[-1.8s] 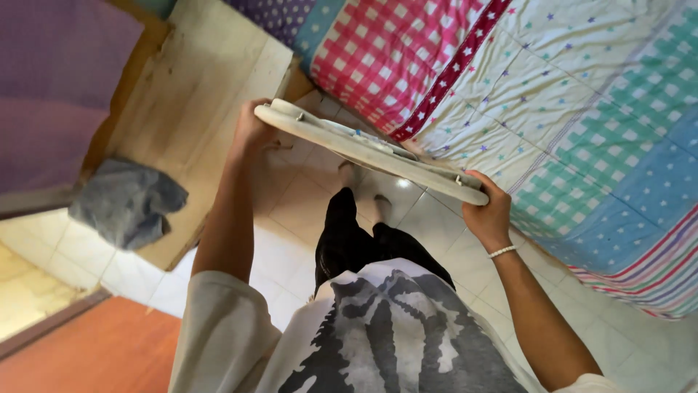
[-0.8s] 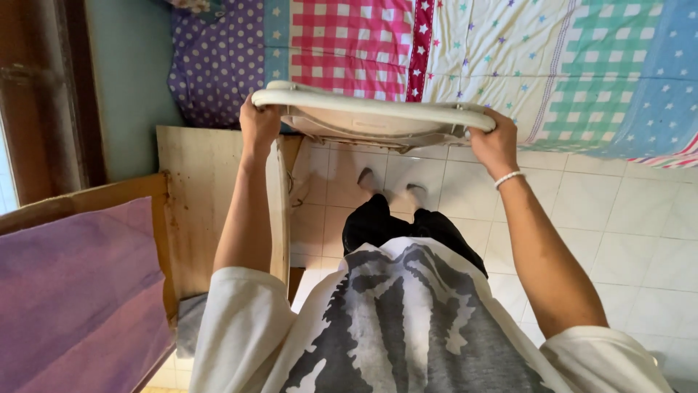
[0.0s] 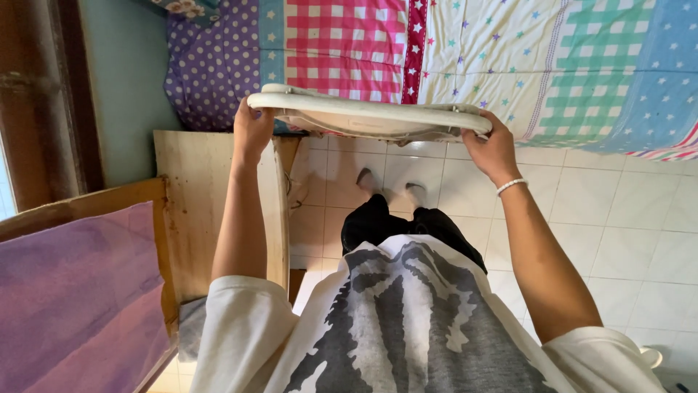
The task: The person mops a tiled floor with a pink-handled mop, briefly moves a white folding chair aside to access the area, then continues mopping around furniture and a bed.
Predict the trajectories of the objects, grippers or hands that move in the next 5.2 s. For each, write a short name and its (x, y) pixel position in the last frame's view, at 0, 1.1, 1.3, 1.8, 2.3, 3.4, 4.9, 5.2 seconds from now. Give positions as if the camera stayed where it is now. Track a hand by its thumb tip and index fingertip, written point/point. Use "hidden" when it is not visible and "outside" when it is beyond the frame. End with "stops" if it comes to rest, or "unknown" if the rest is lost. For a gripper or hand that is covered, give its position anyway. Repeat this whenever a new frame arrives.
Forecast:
white folding chair: (371, 118) (378, 112) (376, 103) (359, 84) stops
pink-handled string mop: hidden hidden (437, 369) (437, 369) (437, 369) (437, 369) outside (374, 346)
left hand: (269, 104)/(266, 102) (341, 217)/(321, 215) (355, 222)/(334, 220) (354, 223)/(337, 218) (409, 241)/(397, 228) outside outside outside
right hand: (464, 128)/(474, 114) (475, 142)/(498, 105) (470, 119)/(473, 84) (473, 128)/(488, 90) (416, 227)/(412, 225) outside outside (368, 368)/(360, 364)

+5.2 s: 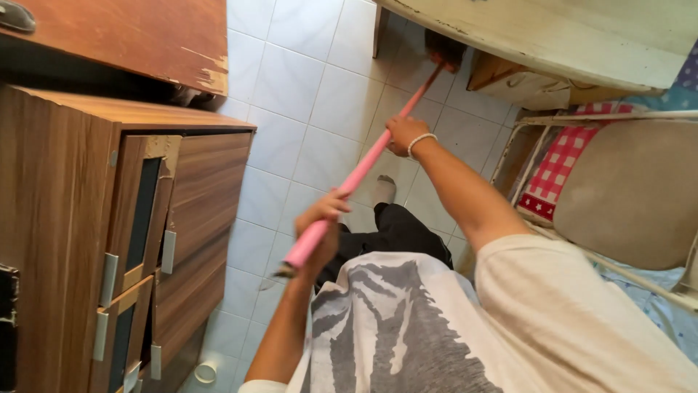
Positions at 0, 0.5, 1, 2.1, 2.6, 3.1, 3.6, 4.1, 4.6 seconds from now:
pink-handled string mop: (376, 150) (390, 155) (395, 115) (412, 192) (413, 202) (361, 166) (274, 136) (236, 141) (253, 180)
left hand: (331, 216)/(336, 224) (347, 174)/(353, 187) (395, 140)/(389, 162) (420, 229)/(408, 259) (436, 236)/(403, 258) (313, 191)/(298, 214) (158, 195)/(139, 216) (118, 201)/(122, 224) (193, 236)/(192, 252)
right hand: (389, 144)/(388, 133) (397, 147)/(403, 138) (396, 91)/(400, 87) (423, 196)/(421, 191) (417, 211)/(422, 201) (354, 170)/(358, 157) (245, 130)/(257, 121) (206, 147)/(215, 122) (235, 188)/(231, 178)

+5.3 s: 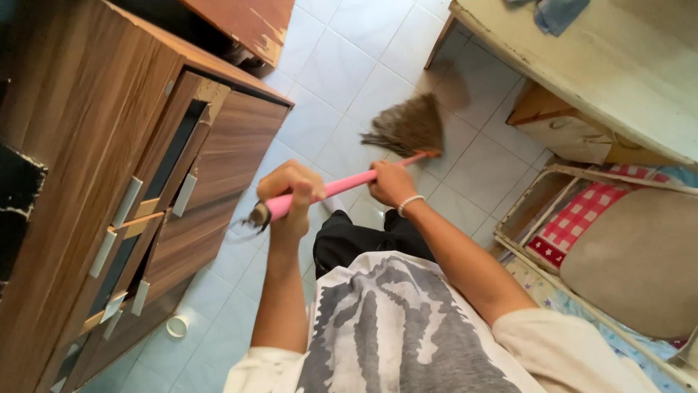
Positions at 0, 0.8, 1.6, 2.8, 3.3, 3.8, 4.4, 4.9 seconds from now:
pink-handled string mop: (369, 176) (260, 219) (294, 311) (259, 353) (174, 369) outside outside outside
left hand: (314, 177)/(313, 202) (175, 281)/(153, 305) outside outside outside outside outside outside
right hand: (374, 184)/(374, 178) (286, 201)/(289, 191) (303, 277)/(299, 270) (282, 307)/(284, 293) (198, 325)/(200, 313) (263, 381)/(264, 372) outside/(333, 391) (197, 372)/(197, 365)

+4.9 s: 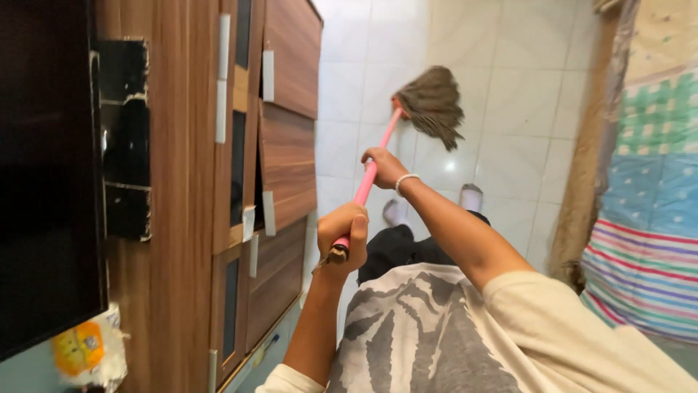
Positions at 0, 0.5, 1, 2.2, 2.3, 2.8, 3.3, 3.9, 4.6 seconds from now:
pink-handled string mop: (371, 169) (361, 226) (526, 247) (303, 337) (305, 352) (423, 365) (518, 374) outside outside
left hand: (361, 211)/(358, 241) (366, 285)/(372, 298) (585, 347)/(570, 340) outside outside outside outside outside outside
right hand: (368, 165)/(364, 161) (360, 222)/(354, 218) (495, 221)/(487, 212) (309, 314)/(309, 297) (314, 322)/(310, 311) (411, 321)/(404, 314) (495, 330)/(493, 319) (375, 347)/(375, 344) outside

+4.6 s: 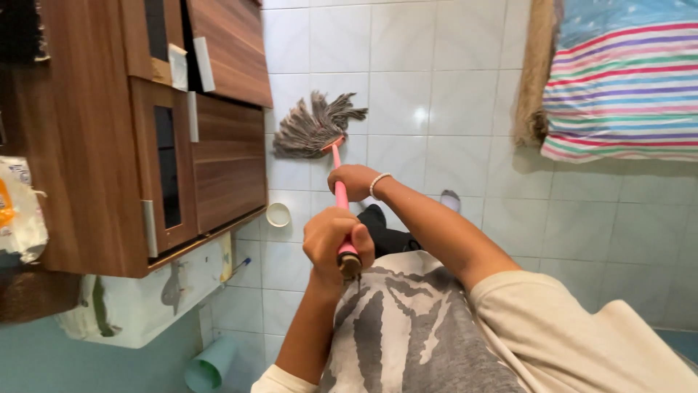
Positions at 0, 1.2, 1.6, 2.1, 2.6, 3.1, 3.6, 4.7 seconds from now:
pink-handled string mop: (340, 187) (427, 236) (362, 274) (481, 300) outside outside outside outside
left hand: (363, 221)/(361, 237) (431, 321)/(415, 339) (367, 379)/outside outside outside outside outside outside
right hand: (345, 193)/(337, 194) (411, 220)/(411, 214) (358, 257)/(347, 243) (436, 279)/(437, 276) (657, 276)/(655, 277) outside outside outside

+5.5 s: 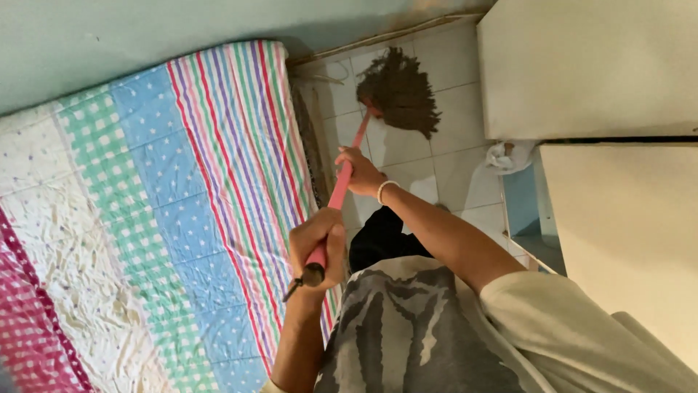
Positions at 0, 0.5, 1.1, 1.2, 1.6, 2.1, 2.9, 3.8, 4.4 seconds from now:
pink-handled string mop: (347, 168) (398, 247) (487, 298) (479, 303) (414, 338) outside outside outside outside
left hand: (339, 221)/(341, 248) (429, 336)/(434, 339) outside outside outside outside outside outside outside
right hand: (335, 173)/(337, 164) (383, 237)/(387, 233) (453, 265)/(457, 262) (445, 269)/(451, 266) (396, 297)/(398, 292) (365, 350)/(365, 349) (481, 352)/(482, 347) outside outside

